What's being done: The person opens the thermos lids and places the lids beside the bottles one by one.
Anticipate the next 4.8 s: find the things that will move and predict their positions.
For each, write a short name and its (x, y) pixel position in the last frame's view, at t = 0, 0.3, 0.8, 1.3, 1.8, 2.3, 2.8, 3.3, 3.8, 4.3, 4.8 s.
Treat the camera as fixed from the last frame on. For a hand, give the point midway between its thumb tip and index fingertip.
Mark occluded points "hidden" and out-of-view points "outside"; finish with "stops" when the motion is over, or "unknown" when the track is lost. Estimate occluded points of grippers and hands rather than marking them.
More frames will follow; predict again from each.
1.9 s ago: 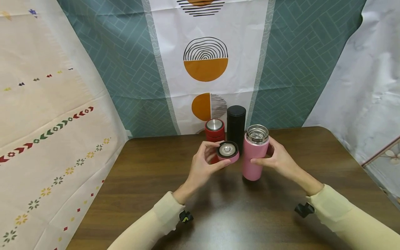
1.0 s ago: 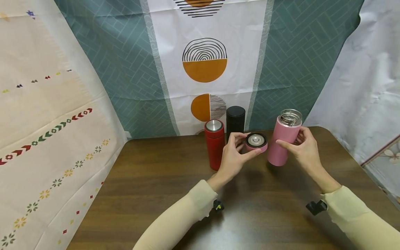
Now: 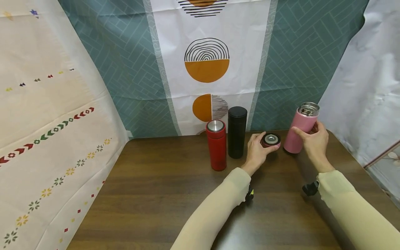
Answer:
pink thermos lid: (271, 141) (273, 142) (278, 144) stops
left hand: (271, 139) (273, 141) (278, 144) (279, 145) (278, 143) (273, 139) (269, 146) (249, 147) (231, 146) (207, 142) (200, 142)
right hand: (300, 123) (303, 121) (304, 122) (303, 123) (305, 123) (313, 118) (298, 121) (268, 129) (248, 136) (241, 139) (239, 139)

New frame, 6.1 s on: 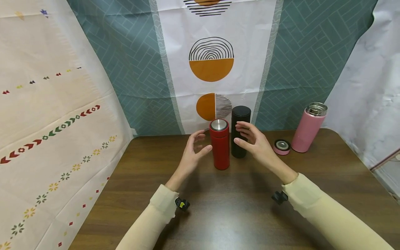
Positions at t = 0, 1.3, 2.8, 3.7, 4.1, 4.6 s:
red thermos bottle: (221, 149) (220, 149) (226, 154) (234, 165) stops
red thermos lid with steel top: (219, 128) (219, 127) (226, 133) (235, 143) stops
left hand: (206, 138) (218, 139) (227, 146) (235, 156) stops
right hand: (235, 131) (232, 128) (230, 129) (229, 142) (227, 144) (227, 145)

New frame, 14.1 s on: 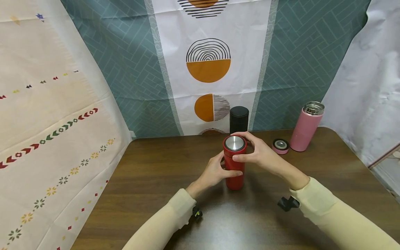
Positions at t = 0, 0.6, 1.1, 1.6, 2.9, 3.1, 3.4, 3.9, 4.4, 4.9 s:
red thermos lid with steel top: (234, 145) (234, 145) (235, 145) (235, 146) (234, 145) (235, 145) (235, 146) (234, 144) (237, 136) (242, 136)
right hand: (231, 146) (231, 145) (231, 145) (231, 145) (229, 148) (229, 145) (228, 148) (228, 147) (231, 139) (237, 138)

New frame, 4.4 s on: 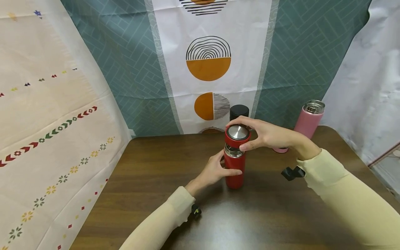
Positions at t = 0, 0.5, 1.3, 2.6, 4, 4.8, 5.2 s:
red thermos bottle: (234, 167) (235, 165) (226, 160) (172, 141) (162, 139) stops
red thermos lid with steel top: (238, 135) (243, 135) (253, 137) (202, 144) (182, 152) stops
left hand: (238, 159) (235, 158) (225, 155) (170, 137) (158, 136) (157, 134) (151, 129)
right hand: (231, 138) (237, 137) (247, 136) (199, 144) (180, 153) (181, 148) (183, 144)

